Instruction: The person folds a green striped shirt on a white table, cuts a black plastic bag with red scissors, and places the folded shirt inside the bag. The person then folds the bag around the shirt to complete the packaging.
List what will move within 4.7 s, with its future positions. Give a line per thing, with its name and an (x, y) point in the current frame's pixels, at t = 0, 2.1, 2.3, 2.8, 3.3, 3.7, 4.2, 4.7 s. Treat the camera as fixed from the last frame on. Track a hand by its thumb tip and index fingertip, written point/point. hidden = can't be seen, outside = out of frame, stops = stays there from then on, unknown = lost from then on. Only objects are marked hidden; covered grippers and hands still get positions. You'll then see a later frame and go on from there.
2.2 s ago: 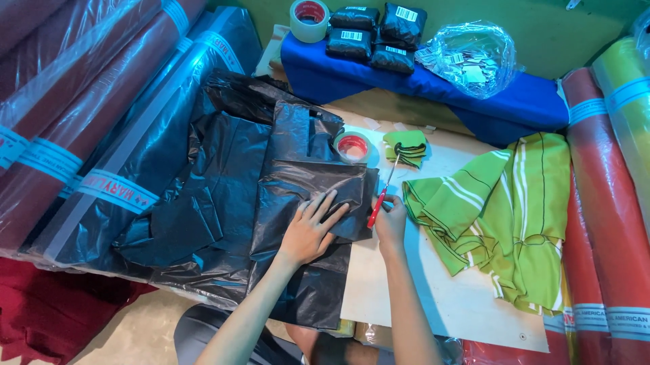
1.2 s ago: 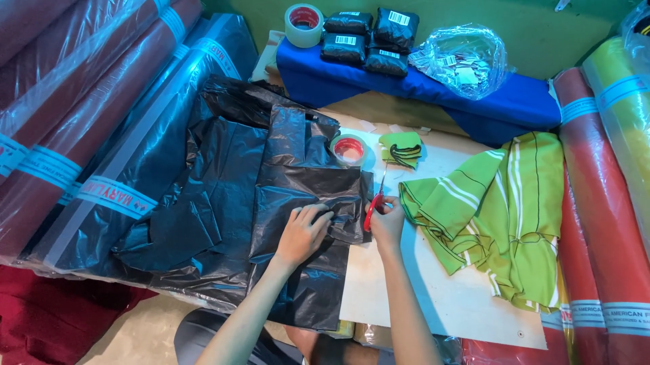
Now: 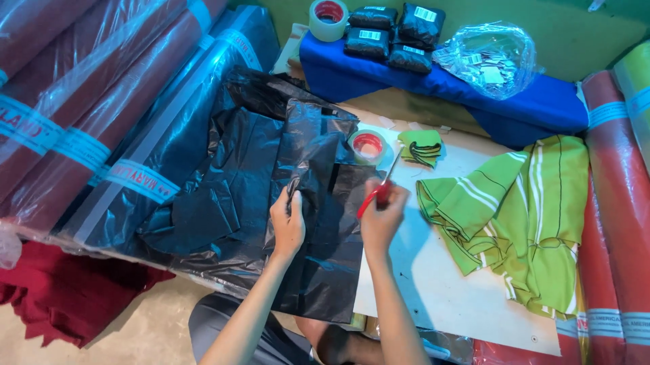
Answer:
red-handled scissors: (378, 191) (320, 189) (324, 186) (324, 193) (308, 206) (327, 206) (336, 207) (325, 182)
large black plastic sheet: (320, 208) (321, 200) (316, 203) (310, 204) (307, 200) (306, 204) (310, 204) (307, 197)
left hand: (295, 194)/(304, 188) (296, 176)/(314, 170) (295, 176)/(314, 172) (288, 193)/(270, 165) (274, 184)/(270, 156) (285, 180)/(285, 157) (304, 204)/(305, 183) (304, 204)/(305, 184)
right hand: (367, 178)/(384, 186) (314, 181)/(324, 180) (319, 177)/(326, 178) (323, 180)/(326, 181) (306, 199)/(307, 199) (326, 197)/(326, 199) (337, 196)/(332, 196) (330, 167)/(328, 168)

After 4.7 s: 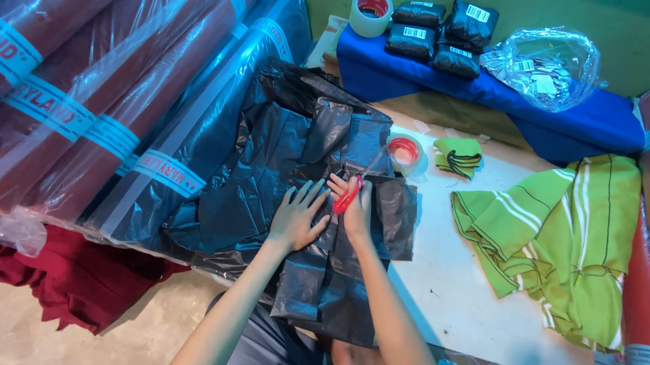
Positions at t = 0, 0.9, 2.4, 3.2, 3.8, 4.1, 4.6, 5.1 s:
red-handled scissors: (350, 193) (354, 177) (354, 202) (349, 229) (351, 231) (355, 232) (351, 207) (364, 196)
large black plastic sheet: (330, 208) (330, 202) (331, 207) (330, 209) (333, 207) (342, 203) (344, 177) (331, 170)
left hand: (328, 216)/(328, 193) (328, 212)/(326, 190) (335, 225)/(323, 192) (308, 234)/(289, 216) (310, 208)/(290, 208) (323, 192)/(297, 189) (316, 172)/(314, 161) (304, 179)/(266, 163)
right hand: (357, 177)/(353, 178) (358, 165)/(352, 169) (358, 190)/(349, 193) (350, 220)/(342, 219) (356, 224)/(343, 226) (356, 226)/(342, 227) (352, 201)/(340, 197) (369, 186)/(356, 195)

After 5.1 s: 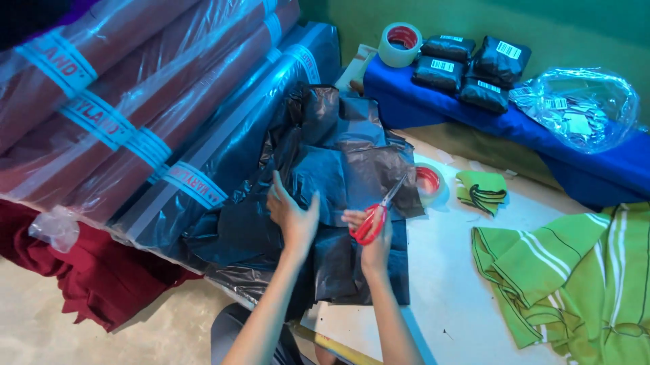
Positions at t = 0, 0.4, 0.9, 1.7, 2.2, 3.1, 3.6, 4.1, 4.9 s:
red-handled scissors: (377, 216) (362, 226) (361, 230) (361, 232) (360, 231) (368, 223) (372, 256) (367, 245) (366, 249)
left hand: (318, 194)/(283, 176) (330, 236)/(329, 209) (324, 228)/(314, 208) (317, 220)/(304, 205) (314, 208)/(300, 197) (335, 212)/(334, 208) (340, 209)/(337, 204) (338, 214)/(336, 209) (338, 222)/(333, 216)
right hand: (383, 206)/(368, 214) (369, 215)/(354, 225) (366, 222)/(354, 230) (361, 220)/(353, 221) (360, 219)/(352, 220) (373, 210)/(362, 218) (392, 240)/(358, 253) (382, 232)/(354, 246) (378, 231)/(352, 248)

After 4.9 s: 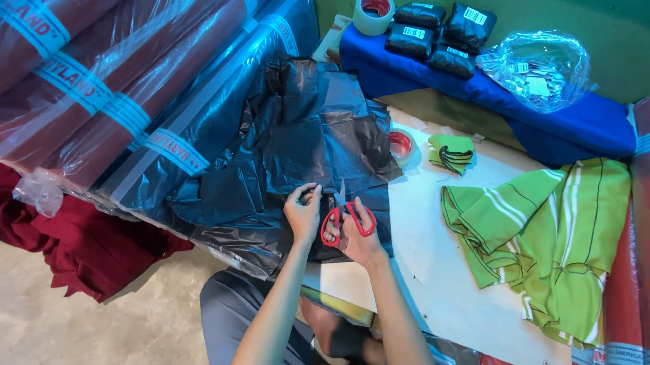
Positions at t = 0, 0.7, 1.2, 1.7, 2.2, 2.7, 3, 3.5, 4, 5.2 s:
red-handled scissors: (345, 213) (343, 211) (342, 209) (344, 205) (341, 201) (340, 197) (342, 196) (342, 192) (343, 186) (343, 180)
right hand: (356, 195)/(332, 213) (351, 193)/(334, 212) (346, 190)/(331, 211) (345, 189)/(334, 209) (340, 186)/(332, 206) (337, 182)/(330, 202) (338, 182)/(333, 202) (338, 177)/(334, 197) (338, 169)/(334, 192) (340, 163)/(336, 190)

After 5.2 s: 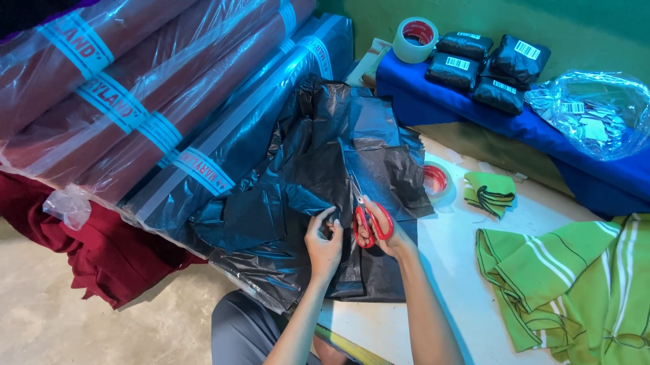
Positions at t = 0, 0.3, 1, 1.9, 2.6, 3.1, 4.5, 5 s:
red-handled scissors: (368, 213) (366, 213) (364, 204) (358, 193) (356, 188) (353, 183) (425, 261) (453, 290)
large black plastic sheet: (352, 182) (351, 182) (354, 181) (350, 176) (350, 173) (351, 172) (362, 202) (362, 202)
small black plastic bag piece: hidden hidden hidden hidden hidden hidden (328, 176) (431, 243)
left hand: (337, 222)/(336, 208) (337, 221)/(335, 207) (338, 221)/(337, 208) (339, 222)/(339, 209) (338, 222)/(339, 209) (338, 224)/(341, 212) (347, 228)/(350, 213) (416, 286)/(427, 264)
right hand: (366, 195)/(359, 222) (363, 195)/(357, 222) (359, 181)/(355, 208) (352, 171)/(350, 196) (345, 170)/(347, 193) (344, 167)/(346, 189) (419, 269)/(433, 264) (468, 282)/(462, 273)

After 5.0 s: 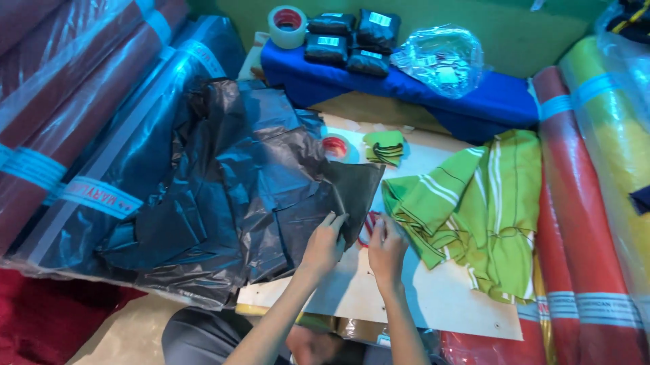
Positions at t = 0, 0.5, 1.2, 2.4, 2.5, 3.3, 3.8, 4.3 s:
red-handled scissors: (370, 229) (362, 238) (362, 238) (362, 238) (362, 238) (362, 238) (371, 220) (384, 223)
large black plastic sheet: (269, 182) (269, 182) (267, 172) (231, 170) (230, 171) (225, 187) stops
small black plastic bag piece: (347, 198) (365, 205) (365, 200) (365, 200) (365, 200) (360, 203) (325, 205) (335, 208)
left hand: (342, 238)/(347, 216) (347, 224)/(339, 207) (249, 191)/(234, 188) (187, 199)/(190, 186) (191, 199)/(197, 187) (350, 219)/(339, 204) (316, 228)/(316, 210) (346, 238)/(347, 225)
right hand: (380, 219)/(377, 214) (385, 219)/(387, 215) (267, 207)/(273, 203) (195, 198)/(197, 192) (199, 196)/(199, 190) (374, 229)/(388, 224) (369, 236)/(370, 224) (379, 237)/(390, 232)

